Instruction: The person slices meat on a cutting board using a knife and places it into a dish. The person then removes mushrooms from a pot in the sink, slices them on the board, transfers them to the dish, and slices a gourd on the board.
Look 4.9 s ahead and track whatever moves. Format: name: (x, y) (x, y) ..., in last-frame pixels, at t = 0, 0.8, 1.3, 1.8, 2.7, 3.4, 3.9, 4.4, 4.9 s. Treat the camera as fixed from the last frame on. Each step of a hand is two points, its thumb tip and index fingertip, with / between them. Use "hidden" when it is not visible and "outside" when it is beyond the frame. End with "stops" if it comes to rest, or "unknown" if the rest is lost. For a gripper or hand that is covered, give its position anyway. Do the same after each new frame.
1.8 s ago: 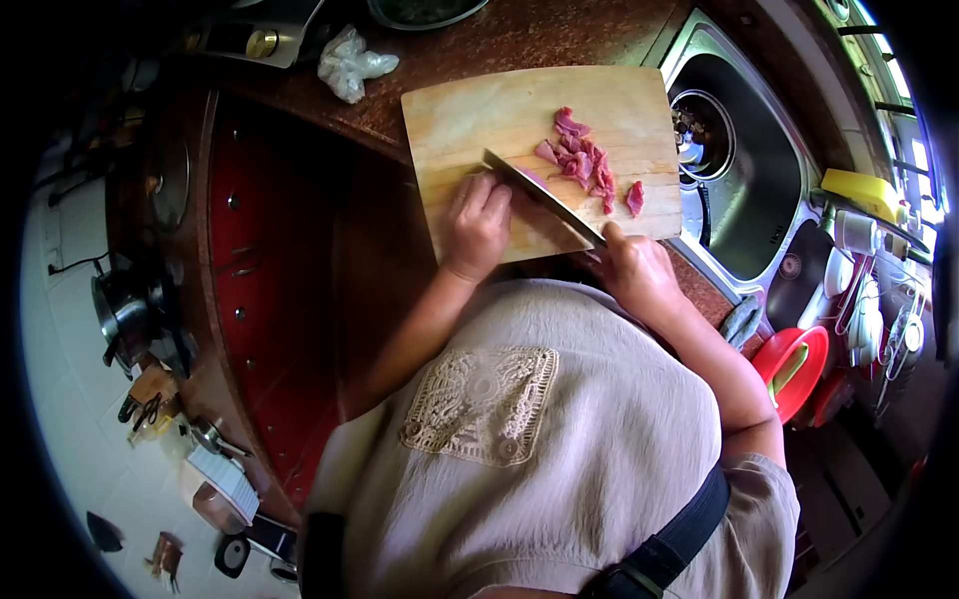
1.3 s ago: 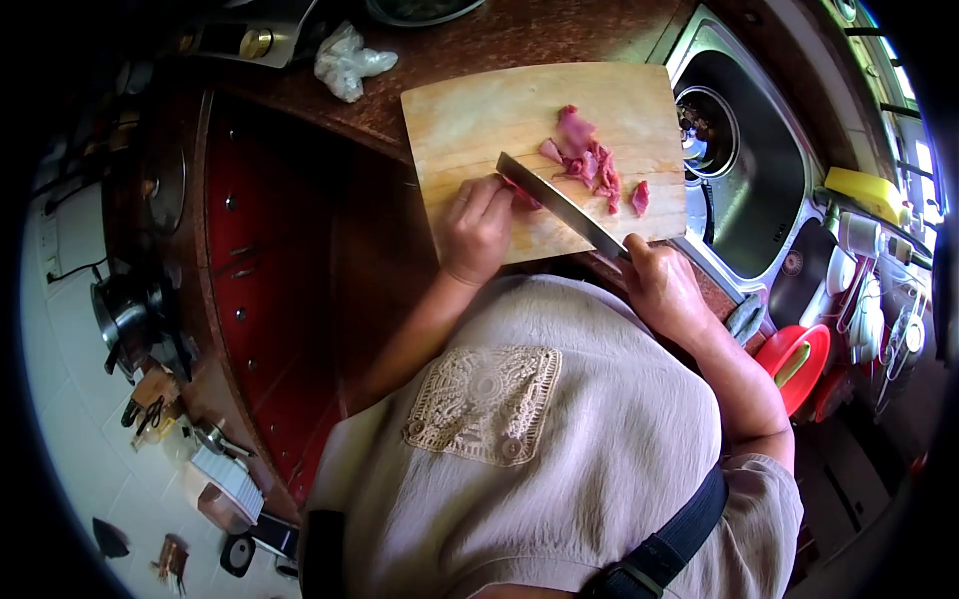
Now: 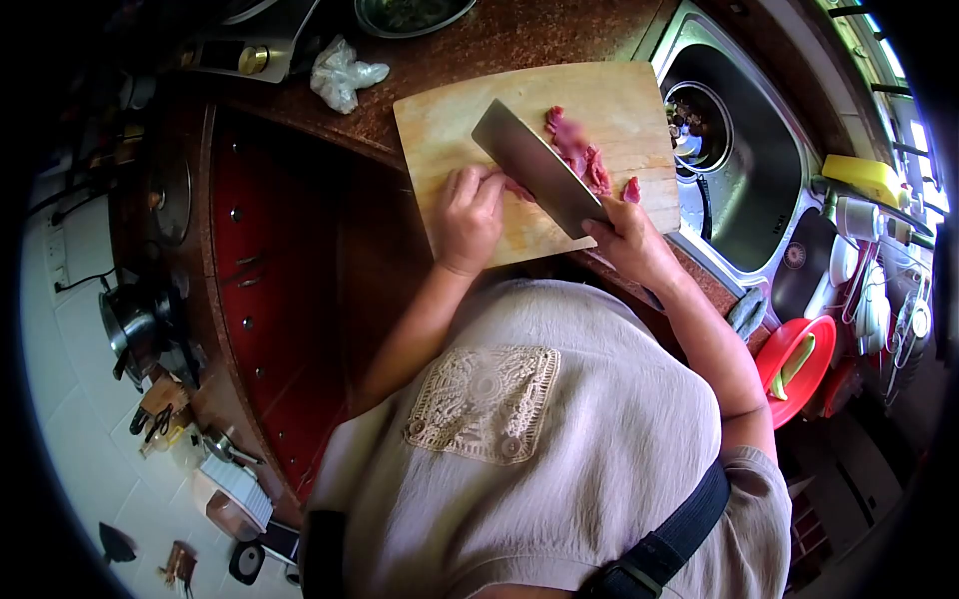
steel cleaver: (539, 169) (542, 192) (515, 168) (577, 183) (681, 168) (724, 360) (709, 397) (718, 387) (703, 329)
red-rimmed white enamel dish: (842, 261) (842, 261) (842, 261) (842, 261) (842, 261) (842, 261) (843, 258) (835, 314) (739, 91)
left hand: (500, 186)/(503, 178) (503, 189)/(507, 178) (505, 195)/(511, 176) (510, 144)/(520, 134) (555, 138)/(571, 142) (814, 295)/(811, 291) (833, 244)/(831, 245) (830, 299)/(827, 299) (723, 142)/(732, 132)
right hand: (587, 223)/(588, 214) (599, 258)/(610, 254) (584, 237)/(584, 226) (620, 264)/(631, 265) (684, 242)/(675, 246) (708, 407)/(710, 410) (691, 442)/(697, 441) (707, 428)/(714, 428) (695, 375)/(697, 379)

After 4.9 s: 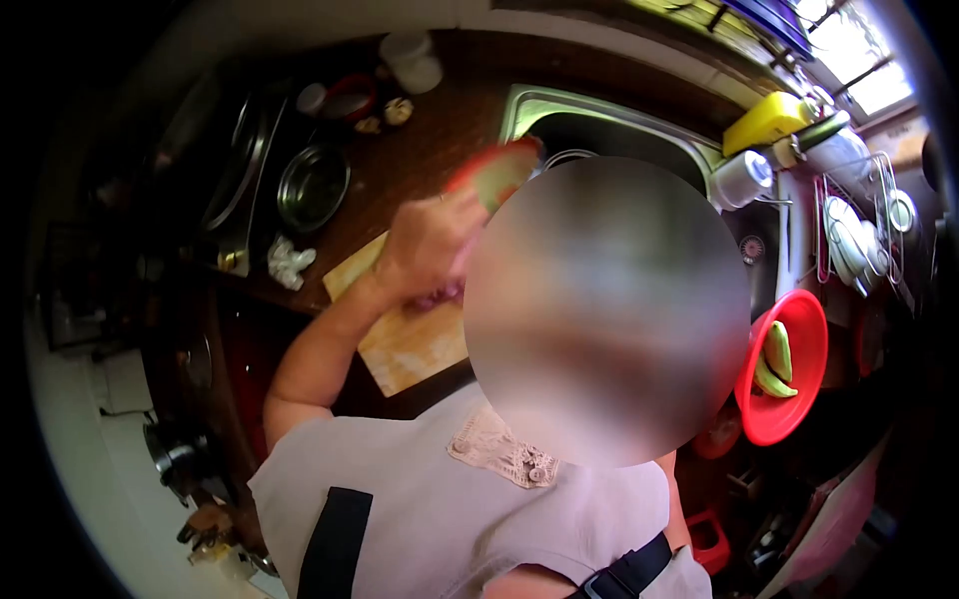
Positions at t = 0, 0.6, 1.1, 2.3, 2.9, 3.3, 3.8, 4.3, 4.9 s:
steel cleaver: (627, 376) (538, 307) (469, 287) (664, 324) (702, 320) (702, 311) (703, 319) (709, 324) (712, 345)
sliced raw meat: (437, 297) (437, 297) (452, 278) (389, 168) stops
red-rimmed white enamel dish: (493, 175) (388, 175) stops
left hand: (479, 232)/(484, 219) (381, 222)/(379, 202) (456, 284)/(426, 243) (589, 177)/(588, 184) (578, 169)/(585, 173) (574, 164)/(560, 176) (603, 189)/(601, 193) (571, 203)/(568, 187) (587, 178)/(567, 174)
right hand: (634, 421)/(637, 424) (549, 356)/(547, 362) (477, 332)/(478, 340) (647, 379)/(640, 382) (697, 366)/(692, 366) (701, 358)/(695, 359) (696, 365)/(693, 362) (702, 370)/(698, 370) (703, 390)/(700, 393)

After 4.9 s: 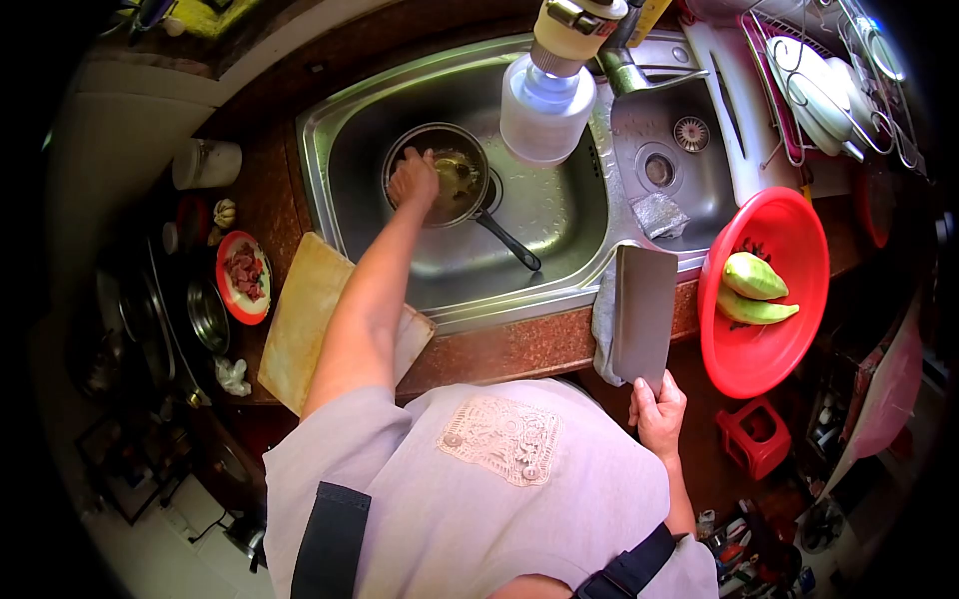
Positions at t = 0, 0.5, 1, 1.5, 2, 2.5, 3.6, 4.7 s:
steel cleaver: (643, 314) (644, 317) (661, 317) (673, 330) (673, 369) (665, 367) (658, 370) (657, 366)
handful of dark mushrooms: (427, 175) (453, 174) hidden hidden hidden hidden (465, 186) (470, 187)
left hand: (434, 153)/(415, 159) (471, 158)/(469, 151) (437, 156)/(432, 145) (479, 176)/(471, 177) (453, 179)/(438, 170) (447, 170)/(434, 184) (481, 165)/(476, 170) (492, 173)/(493, 176)
right hand: (639, 380)/(637, 383) (639, 382)/(638, 387) (653, 384)/(650, 386) (666, 396)/(664, 400) (674, 427)/(674, 423) (672, 426)/(672, 420) (662, 425)/(663, 421) (658, 422)/(659, 418)

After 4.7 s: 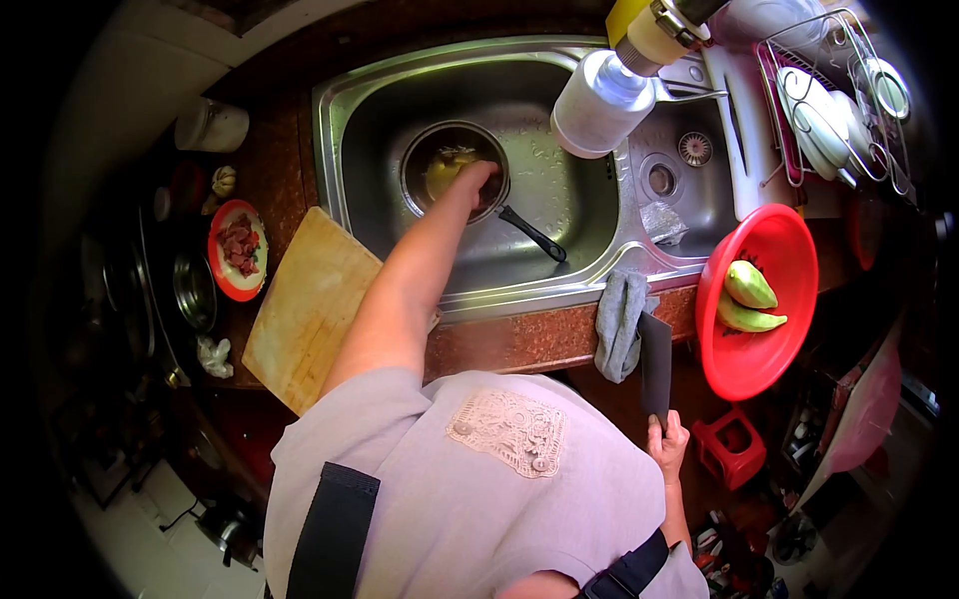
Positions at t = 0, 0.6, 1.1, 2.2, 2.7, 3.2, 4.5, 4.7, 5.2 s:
steel cleaver: (655, 365) (654, 367) (655, 373) (657, 376) (664, 372) (668, 373) (592, 356) (546, 344) (476, 332)
handful of dark mushrooms: (477, 180) (470, 170) (461, 169) (303, 327) stops
left hand: (501, 167)/(502, 171) (471, 147)/(475, 142) (465, 135)/(470, 141) (318, 324)/(309, 317) (458, 178)/(441, 155) (483, 149)/(485, 146) (393, 287)/(383, 283) (361, 309)/(354, 304) (351, 339)/(342, 328)
right hand: (654, 419)/(655, 416) (651, 421)/(652, 416) (648, 428)/(649, 427) (650, 429)/(652, 429) (658, 426)/(659, 425) (664, 425)/(665, 421) (608, 417)/(611, 420) (575, 401)/(578, 401) (519, 389)/(518, 383)

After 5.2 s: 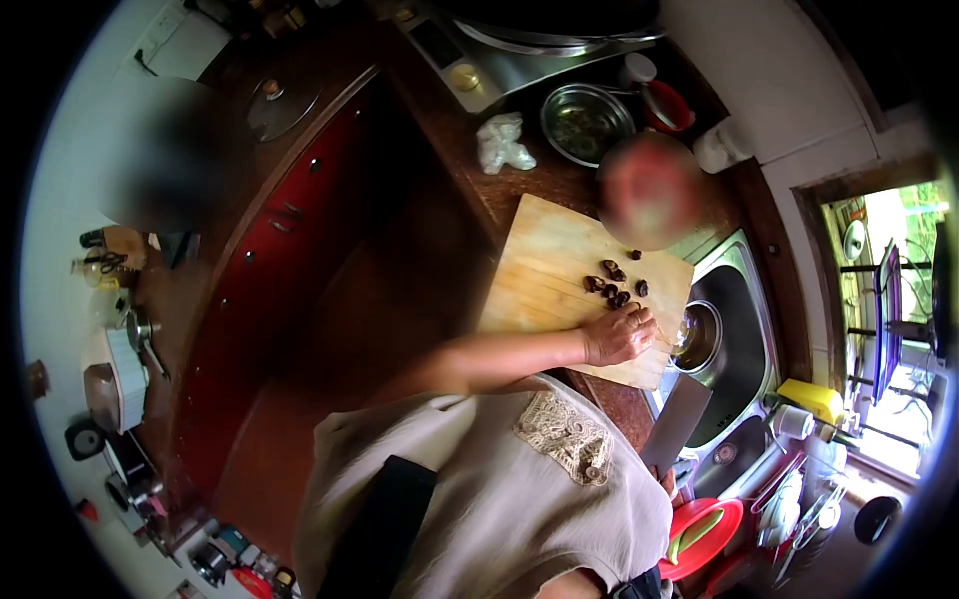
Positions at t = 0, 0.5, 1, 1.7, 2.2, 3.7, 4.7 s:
steel cleaver: (676, 424) (681, 386) (659, 371) (657, 365) (655, 371) (648, 352) (653, 348)
left hand: (641, 344)/(646, 333) (620, 347)/(634, 333) (629, 343)/(643, 328) (629, 341)/(640, 327) (620, 339)/(624, 330) (635, 317)/(631, 315) (636, 315)/(636, 311)
right hand: (653, 467)/(655, 463) (664, 439)/(665, 445) (659, 425)/(664, 432) (648, 412)/(649, 410) (645, 416)/(650, 411) (639, 398)/(641, 397) (651, 396)/(656, 396)

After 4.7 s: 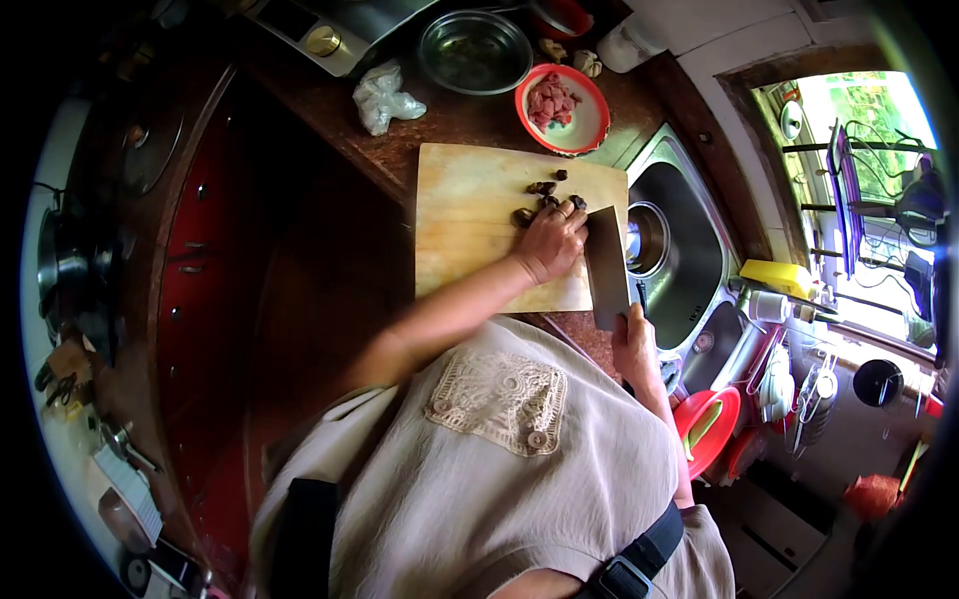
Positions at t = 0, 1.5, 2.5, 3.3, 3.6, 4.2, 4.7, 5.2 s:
steel cleaver: (607, 268) (601, 280) (602, 256) (608, 258) (594, 261) (604, 249) (600, 232) (598, 251)
left hand: (579, 239)/(577, 234) (562, 226)/(557, 225) (577, 219)/(572, 218) (580, 190)/(577, 191) (578, 190)/(573, 188) (583, 211)/(579, 211) (582, 210)/(577, 215) (570, 225)/(569, 225)
right hand: (618, 318)/(623, 317) (608, 334)/(615, 333) (608, 309)/(615, 310) (610, 314)/(617, 309) (600, 317)/(607, 314) (607, 307)/(617, 304) (604, 286)/(611, 289) (603, 314)/(613, 311)

